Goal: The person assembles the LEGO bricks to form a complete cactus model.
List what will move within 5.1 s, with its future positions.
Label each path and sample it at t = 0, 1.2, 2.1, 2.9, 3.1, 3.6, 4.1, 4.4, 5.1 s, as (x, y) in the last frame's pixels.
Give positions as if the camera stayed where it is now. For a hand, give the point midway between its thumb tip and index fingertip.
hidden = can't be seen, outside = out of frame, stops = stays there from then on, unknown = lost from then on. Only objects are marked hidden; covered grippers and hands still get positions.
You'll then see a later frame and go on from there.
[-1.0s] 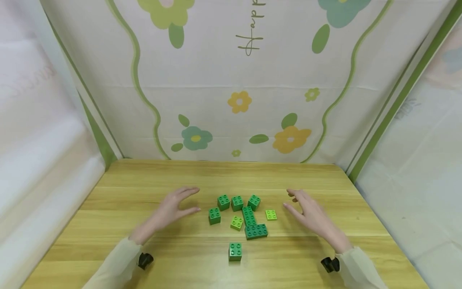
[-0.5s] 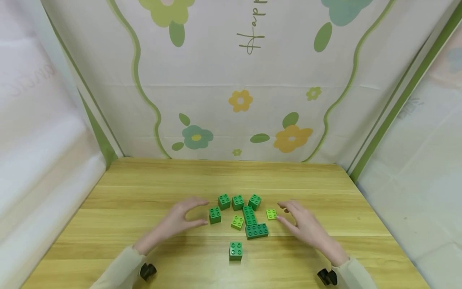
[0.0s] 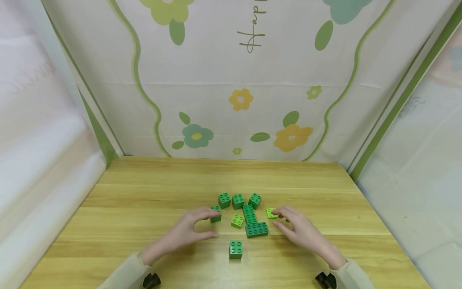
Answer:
dark green rectangular brick: (257, 230) (257, 230) (256, 232) (257, 234) (258, 233) (258, 230) (253, 231) (249, 235) (243, 238)
left hand: (217, 228) (232, 250) (234, 251) (234, 249) stops
right hand: (274, 221) (264, 231) (258, 236) (260, 237) (260, 236) (261, 233) (256, 235) (252, 238) (245, 242)

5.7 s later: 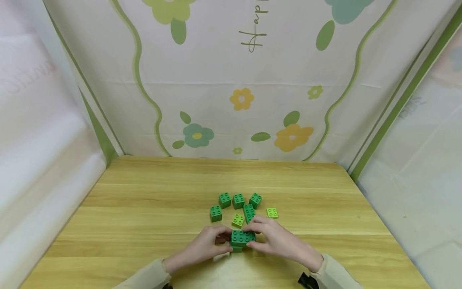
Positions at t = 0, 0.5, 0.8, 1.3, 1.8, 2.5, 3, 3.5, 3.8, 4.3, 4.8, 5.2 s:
left hand: (235, 246) (235, 246) (235, 246) (235, 246) (236, 245) (235, 246) (235, 247) (235, 247) (235, 243) (232, 227) (235, 223) (237, 222)
right hand: (244, 241) (244, 241) (244, 241) (243, 241) (243, 241) (242, 241) (244, 242) (249, 243) stops

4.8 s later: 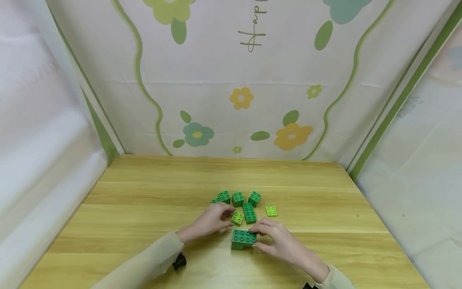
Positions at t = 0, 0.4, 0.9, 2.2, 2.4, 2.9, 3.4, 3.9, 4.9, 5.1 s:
lime green square brick: (237, 218) (237, 217) (237, 219) (232, 217) (233, 218) (236, 228) (237, 232) stops
left hand: (234, 221) (236, 219) (237, 220) (232, 218) (232, 219) (234, 230) (235, 234) stops

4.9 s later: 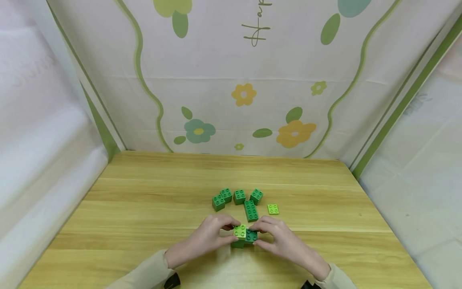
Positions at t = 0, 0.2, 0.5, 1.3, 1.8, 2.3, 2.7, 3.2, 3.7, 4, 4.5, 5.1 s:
left hand: (239, 236) (239, 236) (240, 235) (240, 236) (240, 235) (239, 236) (236, 225) (236, 218) (242, 219) (245, 216) (245, 210) (245, 207)

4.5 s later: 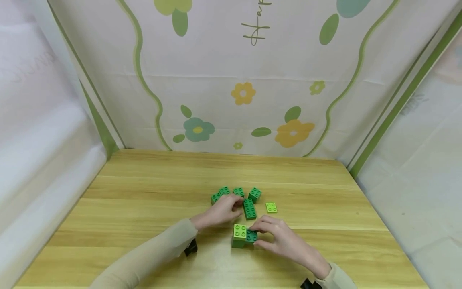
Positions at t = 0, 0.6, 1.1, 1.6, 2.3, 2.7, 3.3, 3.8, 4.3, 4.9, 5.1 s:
green rectangular brick: (250, 209) (250, 210) (250, 213) (252, 216) (246, 217) (243, 217) (234, 212) (231, 212) (232, 218) (233, 224) (233, 226)
left hand: (243, 208) (243, 206) (245, 211) (245, 217) (243, 219) (241, 218) (231, 214) (228, 215) (229, 221) (229, 227) (230, 229)

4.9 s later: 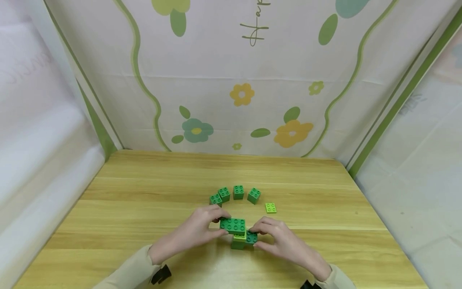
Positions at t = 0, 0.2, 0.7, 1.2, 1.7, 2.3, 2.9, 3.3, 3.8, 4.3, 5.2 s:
left hand: (229, 229) (229, 231) (230, 232) (232, 231) (232, 232) (233, 233) (233, 233) (233, 233) (232, 233) (226, 220) (214, 199)

